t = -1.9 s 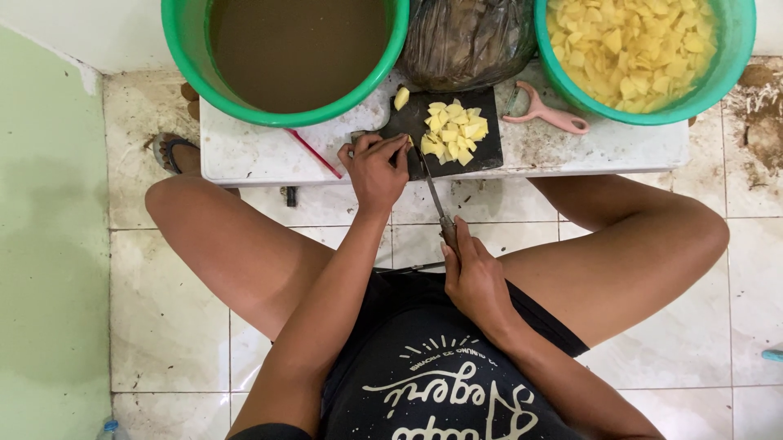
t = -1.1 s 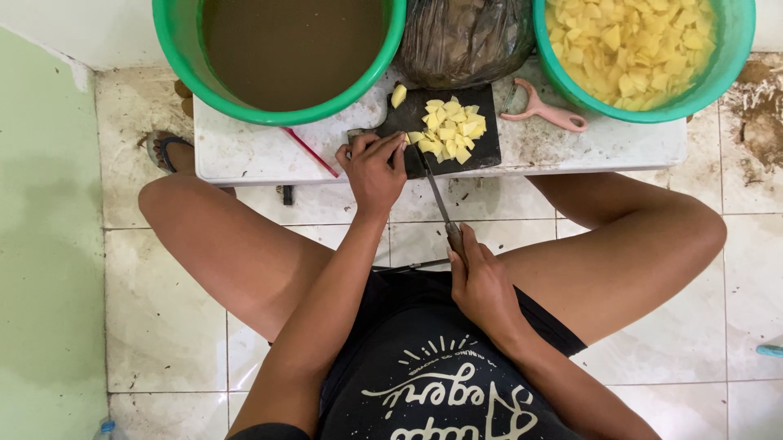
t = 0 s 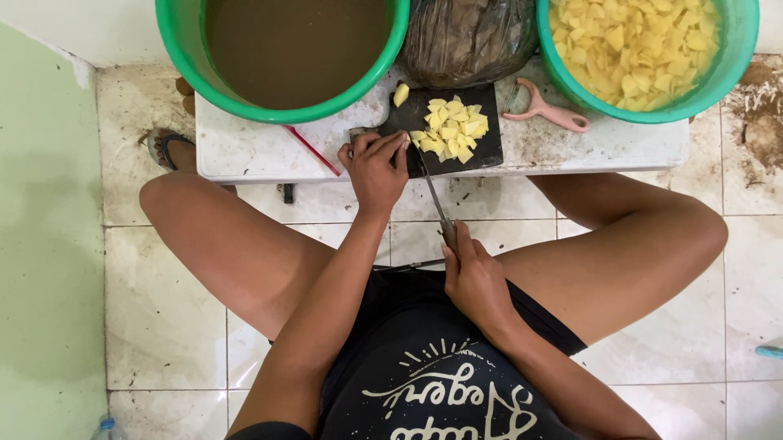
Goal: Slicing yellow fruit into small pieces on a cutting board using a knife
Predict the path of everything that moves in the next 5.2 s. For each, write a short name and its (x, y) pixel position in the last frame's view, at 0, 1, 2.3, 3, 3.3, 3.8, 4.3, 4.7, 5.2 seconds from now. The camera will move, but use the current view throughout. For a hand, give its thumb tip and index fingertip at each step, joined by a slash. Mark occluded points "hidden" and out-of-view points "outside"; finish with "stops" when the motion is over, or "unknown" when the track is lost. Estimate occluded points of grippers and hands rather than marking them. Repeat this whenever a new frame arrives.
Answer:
right hand: (445, 250)/(457, 221) (436, 233)/(448, 204) (439, 238)/(450, 209) (448, 249)/(458, 219) (445, 246)/(454, 217) (444, 244)/(452, 214) (448, 244)/(455, 214) (446, 243)/(454, 211) (441, 239)/(450, 209)

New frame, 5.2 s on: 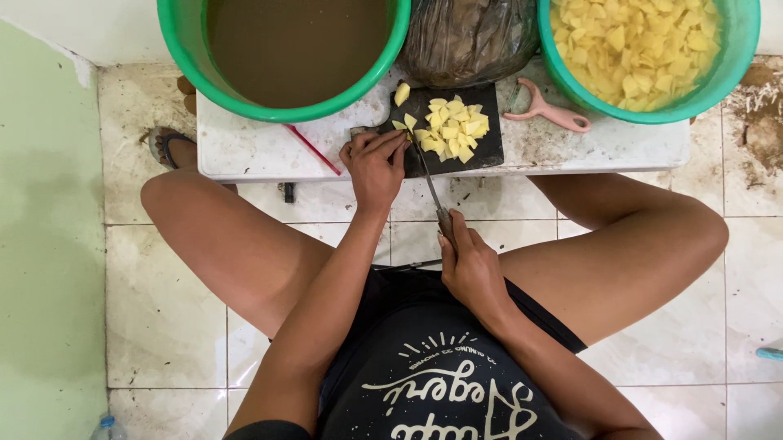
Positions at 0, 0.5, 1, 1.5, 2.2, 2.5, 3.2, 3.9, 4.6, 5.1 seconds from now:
right hand: (442, 238)/(451, 208) (446, 249)/(457, 219) (448, 244)/(456, 213) (441, 237)/(451, 210) (449, 248)/(459, 219) (444, 244)/(453, 215) (446, 253)/(456, 224) (442, 243)/(452, 213) (437, 242)/(447, 212) (442, 248)/(454, 218)

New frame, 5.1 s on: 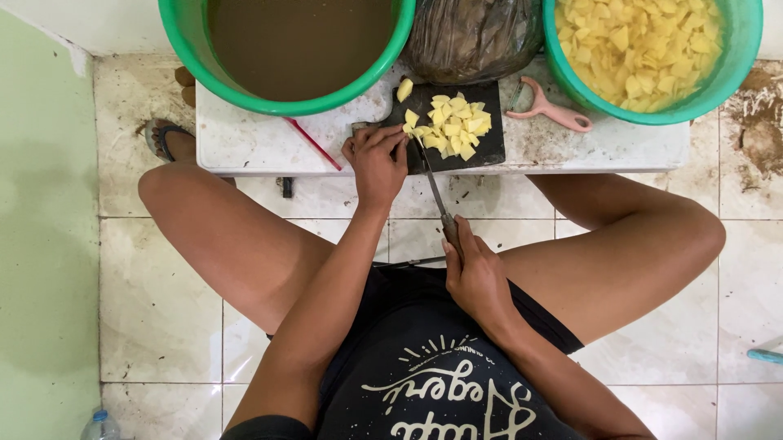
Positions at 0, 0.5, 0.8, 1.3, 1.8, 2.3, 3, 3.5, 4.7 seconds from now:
knife with dark handle: (438, 200) (438, 201) (437, 200) (435, 197) (442, 198) (448, 192) (510, 183) (512, 182) (450, 196)
peeled yellow fruit wedge: (404, 89) (404, 89) (404, 89) (404, 89) (404, 89) (404, 89) (404, 89) (404, 89) (389, 129)
left hand: (406, 134)/(408, 134) (408, 135)/(408, 135) (407, 137)/(407, 135) (407, 137)/(409, 136) (398, 140)/(404, 134) (389, 141)/(400, 129) (451, 143)/(453, 130) (464, 134)/(460, 124) (391, 134)/(393, 119)
right hand: (443, 245)/(455, 215) (445, 246)/(455, 215) (443, 245)/(452, 215) (442, 241)/(452, 212) (447, 243)/(457, 214) (456, 233)/(465, 203) (526, 232)/(532, 204) (530, 231)/(534, 204) (462, 231)/(466, 204)

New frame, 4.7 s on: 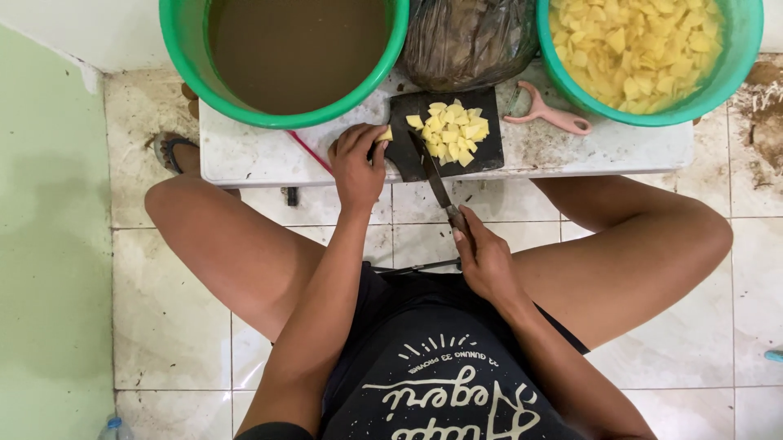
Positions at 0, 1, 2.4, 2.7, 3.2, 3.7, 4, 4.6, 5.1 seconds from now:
knife with dark handle: (444, 199) (436, 200) (433, 197) (428, 191) (432, 202) (444, 206) (434, 202) (424, 192) (430, 207)
peeled yellow fruit wedge: (384, 134) (400, 141) stops
left hand: (386, 140)/(388, 125) (403, 140)/(401, 136) stops
right hand: (457, 234)/(461, 207) (444, 236)/(453, 212) (441, 242)/(451, 213) (434, 235)/(444, 207) (435, 244)/(448, 218) (447, 249)/(461, 222) (438, 244)/(450, 215) (428, 233)/(441, 206) (437, 249)/(447, 221)

